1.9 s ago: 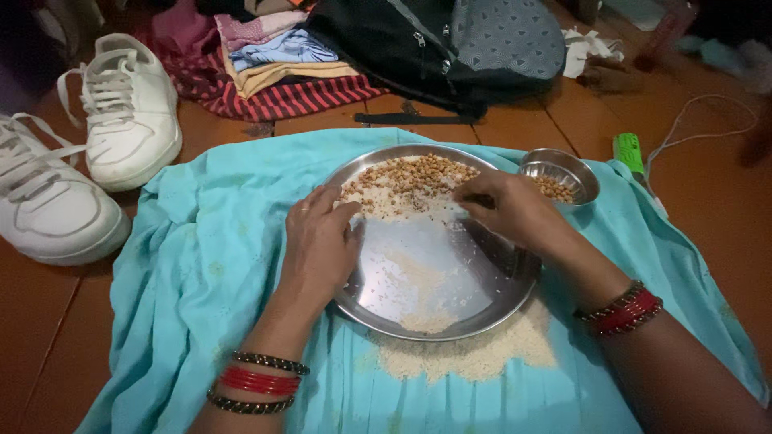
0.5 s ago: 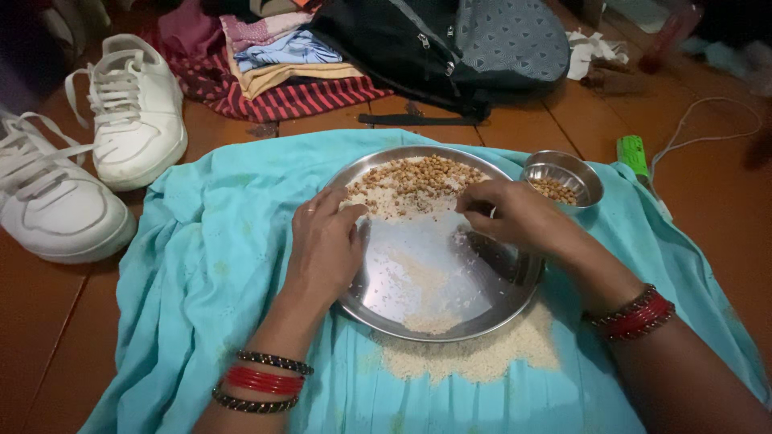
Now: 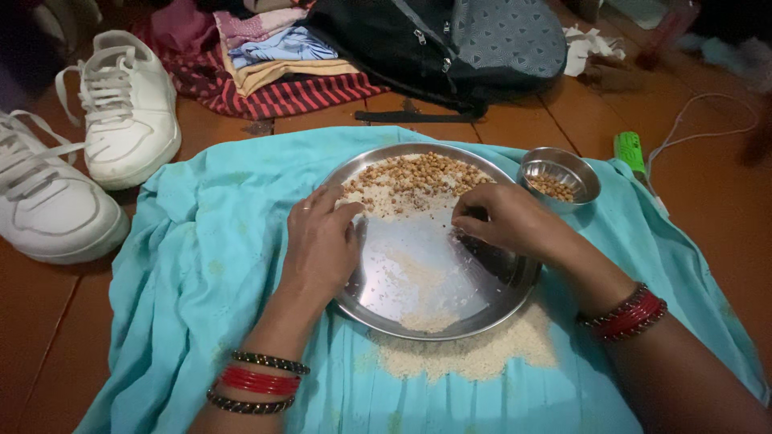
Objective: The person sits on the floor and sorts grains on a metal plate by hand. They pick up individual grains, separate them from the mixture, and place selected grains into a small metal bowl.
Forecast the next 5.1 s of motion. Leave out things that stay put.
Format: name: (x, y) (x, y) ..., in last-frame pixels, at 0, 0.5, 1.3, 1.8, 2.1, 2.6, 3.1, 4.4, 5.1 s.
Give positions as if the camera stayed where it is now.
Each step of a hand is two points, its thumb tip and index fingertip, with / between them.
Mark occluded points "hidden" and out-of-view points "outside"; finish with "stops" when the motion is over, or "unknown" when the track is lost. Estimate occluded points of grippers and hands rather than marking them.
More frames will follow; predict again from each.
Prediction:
pinch of brown grains: (457, 230) (458, 227) (466, 207) (442, 222) (445, 219) (449, 220) (448, 222) (454, 217) (530, 171)
right hand: (459, 229)/(458, 224) (462, 231)/(458, 223) (467, 215)/(465, 212) (449, 226)/(444, 220) (449, 226)/(450, 221) (453, 220)/(454, 216) (453, 224)/(454, 220) (458, 219)/(456, 214) (530, 171)/(534, 167)

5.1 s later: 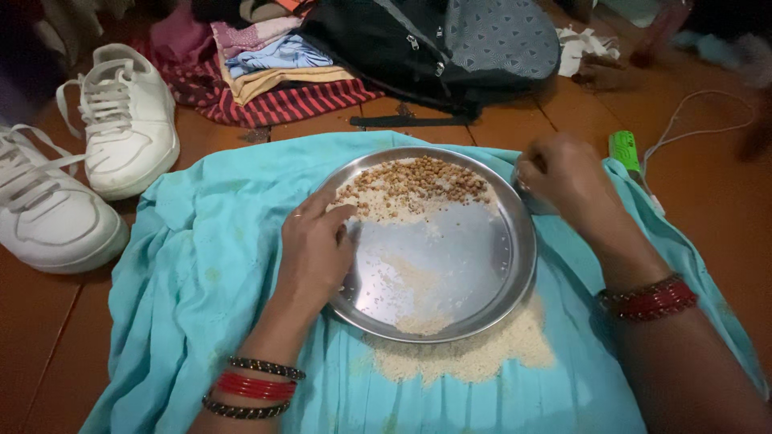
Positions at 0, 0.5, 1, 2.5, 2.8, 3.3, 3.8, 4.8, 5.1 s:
left hand: (352, 229)/(352, 210) (332, 233)/(338, 203) (340, 231)/(339, 201) (352, 233)/(358, 207) stops
right hand: (521, 173)/(526, 169) (463, 223)/(460, 215) (468, 223)/(463, 215) (459, 212)/(455, 205) (450, 215)/(447, 209) (449, 215)/(445, 210) (483, 194)/(486, 188) (456, 219)/(457, 209) (471, 198)/(474, 194)

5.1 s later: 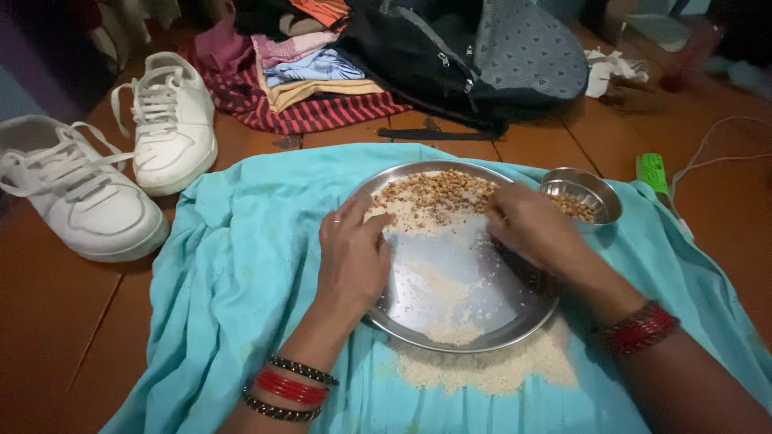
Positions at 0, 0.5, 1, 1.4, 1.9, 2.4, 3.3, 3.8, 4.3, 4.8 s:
pinch of brown grains: hidden hidden hidden hidden hidden hidden (477, 216) (468, 227) (478, 217) (463, 241)
right hand: (499, 212)/(502, 207) (520, 202)/(519, 195) (474, 248)/(473, 243) (519, 208)/(525, 201) (493, 234)/(469, 221) (480, 245)/(455, 230) (486, 227)/(479, 216) (473, 231)/(473, 225) (480, 211)/(492, 220) (469, 243)/(467, 238)

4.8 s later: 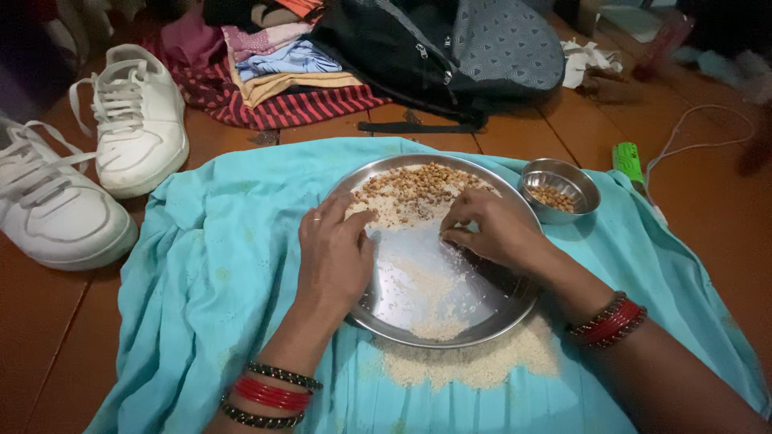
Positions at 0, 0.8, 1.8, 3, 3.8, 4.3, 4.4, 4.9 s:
pinch of brown grains: (444, 236) (550, 182) hidden hidden hidden hidden hidden hidden
left hand: (371, 238)/(371, 214) (353, 234)/(348, 191) (354, 236)/(347, 192) (356, 236)/(349, 194) stops
right hand: (450, 238)/(448, 233) (545, 171)/(548, 162) (460, 226)/(458, 219) (498, 217)/(478, 204) (468, 223)/(465, 214) (461, 223)/(453, 212) (458, 221)/(450, 212) (466, 222)/(470, 219)

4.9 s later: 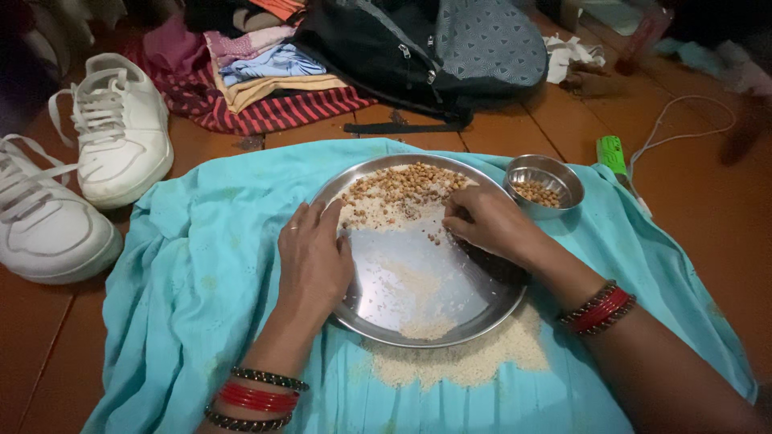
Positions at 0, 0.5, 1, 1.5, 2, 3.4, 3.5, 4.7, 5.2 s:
pinch of brown grains: (446, 219) (512, 171) hidden hidden hidden hidden hidden hidden hidden
pinch of brown grains: (434, 239) (434, 239) (431, 241) (435, 226) (426, 243) (443, 232) (441, 231) (527, 175) hidden
right hand: (450, 222)/(455, 218) (512, 168)/(515, 161) (435, 244)/(431, 237) (438, 231)/(439, 227) (429, 245)/(430, 241) (445, 236)/(443, 229) (446, 236)/(443, 229) (519, 173)/(524, 171) (446, 234)/(439, 226)

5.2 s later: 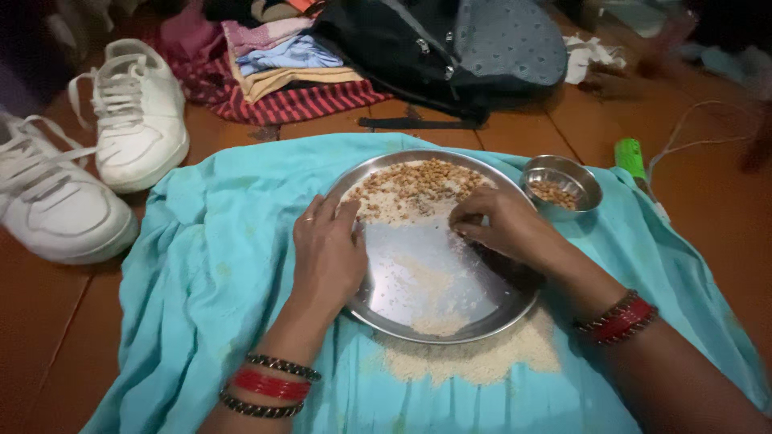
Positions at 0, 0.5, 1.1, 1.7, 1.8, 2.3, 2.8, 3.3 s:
right hand: (460, 230)/(454, 222) (467, 216)/(464, 206) (471, 224)/(466, 216) (459, 229)/(455, 222) (459, 227)/(460, 222) (494, 200)/(501, 196) (478, 215)/(475, 209) (462, 211)/(468, 208)

